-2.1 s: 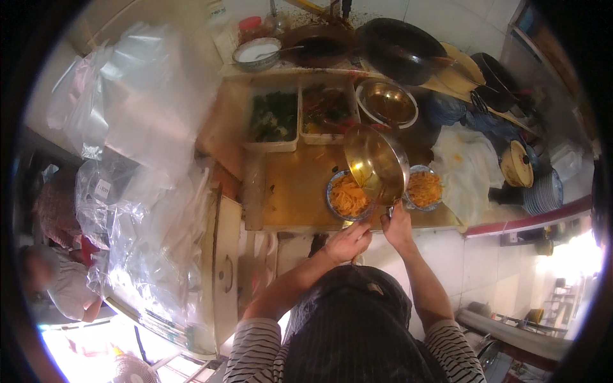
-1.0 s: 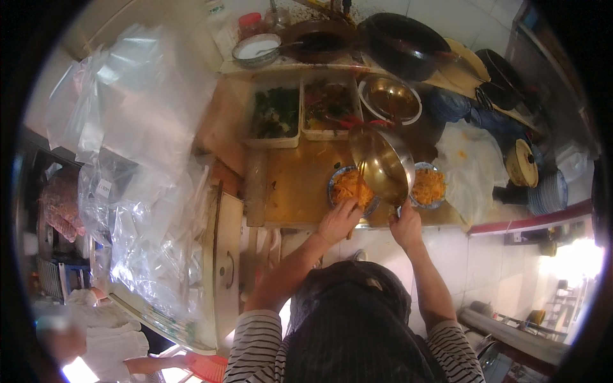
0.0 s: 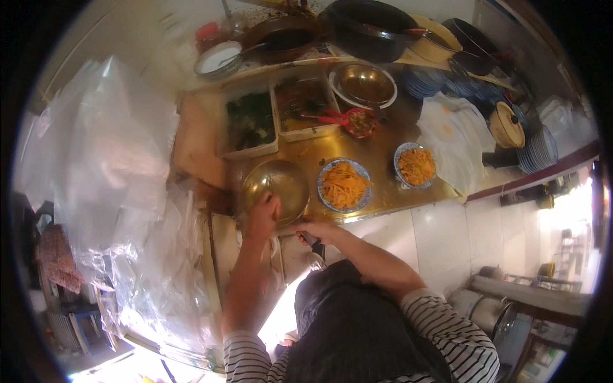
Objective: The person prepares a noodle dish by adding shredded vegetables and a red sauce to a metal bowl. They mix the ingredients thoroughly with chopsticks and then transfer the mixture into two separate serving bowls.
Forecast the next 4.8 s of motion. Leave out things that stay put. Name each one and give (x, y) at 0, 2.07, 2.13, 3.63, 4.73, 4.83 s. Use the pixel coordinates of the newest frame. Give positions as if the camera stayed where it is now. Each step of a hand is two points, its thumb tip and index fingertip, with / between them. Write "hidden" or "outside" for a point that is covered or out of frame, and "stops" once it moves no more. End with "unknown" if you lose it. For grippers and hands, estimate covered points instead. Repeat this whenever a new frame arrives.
brown wooden chopsticks: (270, 189) (283, 185) stops
left hand: (275, 205)/(278, 204) (368, 199)/(359, 192) (372, 199)/(363, 193) (479, 169)/(477, 163) (344, 211)/(337, 210) (339, 212)/(331, 209)
right hand: (293, 227)/(293, 226) (527, 107)/(525, 105) (526, 97)/(525, 96) (505, 93)/(507, 82) (424, 189)/(419, 180) (422, 187)/(417, 176)

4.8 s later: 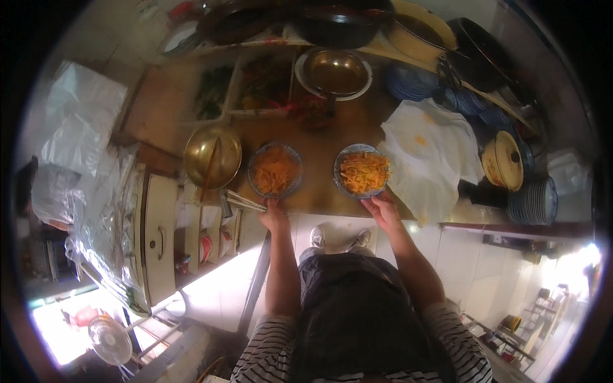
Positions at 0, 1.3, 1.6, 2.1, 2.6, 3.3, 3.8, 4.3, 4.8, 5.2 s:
brown wooden chopsticks: (211, 165) (211, 165) (211, 165) (211, 165) (211, 165) (213, 166) (342, 151) (338, 162) (330, 157) (327, 157)
blue-and-white bowl of noodles: (362, 171) (379, 191) (370, 189) (361, 183) (359, 174) stops
bunch of wrapped disposable chopsticks: (246, 202) (250, 199) (248, 199) (248, 198) (214, 205) (184, 179) (324, 131) (315, 136) (303, 129) (311, 129)
left hand: (273, 197)/(268, 193) (272, 199)/(260, 195) (273, 200)/(257, 194) (272, 199)/(256, 196) (228, 208)/(226, 209) (213, 189)/(212, 189) (322, 154)/(316, 152) (312, 161)/(306, 157) (302, 154)/(298, 152) (302, 154)/(299, 150)
right hand: (372, 197)/(372, 184) (379, 215)/(386, 195) (379, 210)/(381, 190) (372, 201)/(375, 180) (379, 189)/(380, 172) (385, 190)/(387, 179) (398, 216)/(401, 205) (399, 219)/(401, 210) (396, 220)/(398, 209) (387, 208)/(389, 198)

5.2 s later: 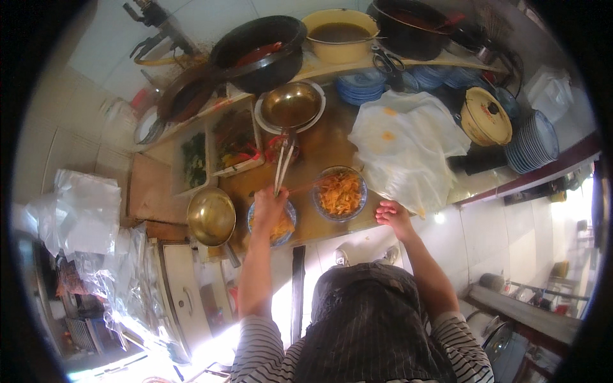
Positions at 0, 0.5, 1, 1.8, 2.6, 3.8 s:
brown wooden chopsticks: (305, 189) (206, 231) (215, 219) (215, 219) (215, 219) hidden
blue-and-white bowl of noodles: (273, 221) (273, 221) (273, 221) (269, 221) (273, 224) (441, 239)
blue-and-white bowl of noodles: (339, 193) (339, 193) (342, 192) (345, 187) (349, 189) (494, 247)
bunch of wrapped disposable chopsticks: (283, 169) (183, 253) (197, 239) (267, 232) (263, 228) (376, 230)
left hand: (283, 193)/(279, 190) (202, 255)/(202, 259) (209, 248)/(205, 253) (285, 230)/(283, 229) (285, 233)/(278, 227) (406, 252)/(401, 243)
right hand: (383, 214)/(381, 203) (366, 191)/(358, 183) (368, 194)/(359, 179) (371, 191)/(363, 176) (373, 199)/(375, 195) (492, 266)/(495, 247)

